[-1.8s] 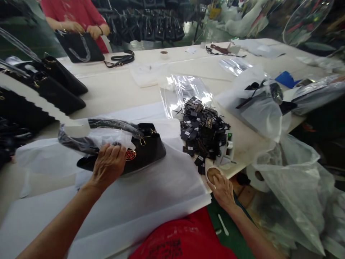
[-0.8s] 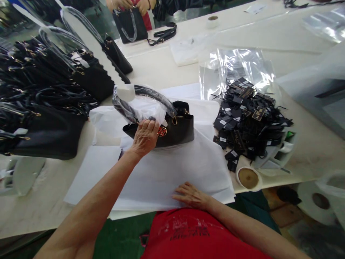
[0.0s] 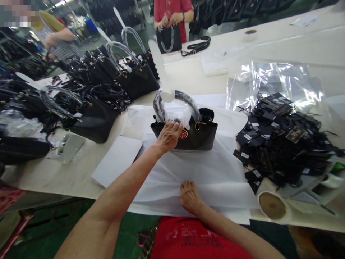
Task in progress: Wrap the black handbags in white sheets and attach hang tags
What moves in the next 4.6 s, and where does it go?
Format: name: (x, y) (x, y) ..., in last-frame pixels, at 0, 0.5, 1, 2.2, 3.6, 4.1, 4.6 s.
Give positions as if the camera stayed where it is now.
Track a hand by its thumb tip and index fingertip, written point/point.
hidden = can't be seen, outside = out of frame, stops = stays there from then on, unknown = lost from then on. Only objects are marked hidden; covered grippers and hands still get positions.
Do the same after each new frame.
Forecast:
black handbag with gold emblem: (188, 134) (183, 122) (177, 113) (178, 117) (180, 119) stops
white wrapping sheet: (189, 167) (177, 139) (171, 128) (172, 121) (189, 122) stops
left hand: (179, 133)/(183, 125) (177, 116)/(180, 117) (181, 137)/(185, 124) (177, 127)/(184, 125) (182, 141)/(188, 132) stops
right hand: (181, 195)/(182, 189) (180, 121)/(179, 121) (177, 113)/(180, 115) (182, 126)/(175, 126) outside/(344, 194) unknown

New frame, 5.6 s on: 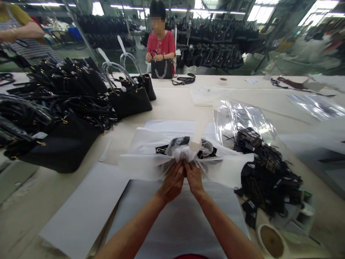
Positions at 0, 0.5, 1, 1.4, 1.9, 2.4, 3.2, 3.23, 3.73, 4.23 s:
left hand: (180, 177)/(186, 168) (180, 177)/(185, 170) (181, 178)/(188, 171) (181, 179)/(188, 172) (181, 175)/(187, 164) (182, 174)/(186, 164) (183, 176)/(194, 169) (183, 178)/(194, 172) (175, 202)/(186, 195) (232, 211)/(235, 210)
right hand: (183, 161)/(183, 171) (184, 169)/(184, 172) (189, 167)/(188, 172) (186, 167)/(186, 173) (185, 165)/(186, 172) (186, 169)/(186, 169) (206, 185)/(206, 191) (213, 186)/(212, 191) (262, 193)/(261, 195) (274, 203)/(269, 205)

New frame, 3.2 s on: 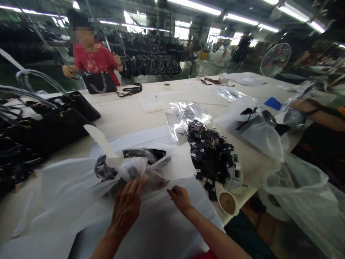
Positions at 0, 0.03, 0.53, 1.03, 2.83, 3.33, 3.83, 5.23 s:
white wrapping sheet: (129, 181) (129, 181) (131, 183) (131, 183) (131, 183) (131, 183) (131, 183) (95, 208)
black hang tag: hidden hidden hidden (214, 178) (175, 194) hidden hidden (144, 233)
left hand: (138, 194)/(142, 183) (138, 196)/(143, 185) (141, 226)/(148, 212) (191, 201)/(193, 198) (177, 200)/(178, 204) unknown
right hand: (170, 188)/(171, 193) (176, 186)/(177, 190) (212, 170)/(212, 172) (216, 175)/(216, 178) unknown

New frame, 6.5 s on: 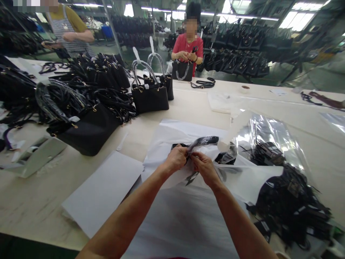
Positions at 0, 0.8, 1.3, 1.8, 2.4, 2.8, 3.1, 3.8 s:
black hang tag: (191, 178) (193, 183) (196, 180) (188, 187) (189, 180) (195, 176) (198, 178) (194, 167)
left hand: (185, 155)/(190, 159) (179, 158)/(181, 161) (183, 159)/(181, 162) (181, 175)/(181, 175) (181, 182)/(179, 186) (189, 192)/(187, 188) (192, 200)/(190, 191) (194, 196)/(194, 187)
right hand: (190, 155)/(188, 156) (192, 158)/(191, 161) (191, 161)/(186, 161) (190, 171)/(191, 161) (190, 186)/(185, 179) (194, 180)/(194, 176) (196, 181)/(196, 178) (192, 170)/(193, 169)

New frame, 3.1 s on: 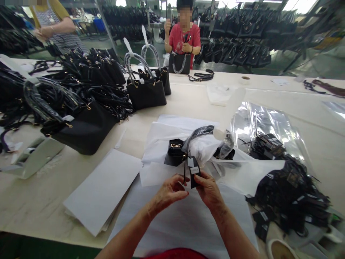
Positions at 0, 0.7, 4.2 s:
black hang tag: (195, 173) (191, 162) hidden
left hand: (189, 195)/(187, 186) (191, 191)/(191, 182) (153, 169)/(153, 171)
right hand: (193, 176)/(193, 172) (189, 165)/(190, 164) unknown

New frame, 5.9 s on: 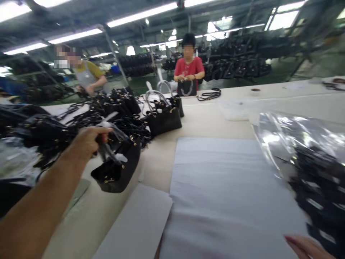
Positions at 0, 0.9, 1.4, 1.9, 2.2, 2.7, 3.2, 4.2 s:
black handbag with gold emblem: (147, 178) (243, 208) (247, 204) (271, 212) (292, 219) (251, 206) stops

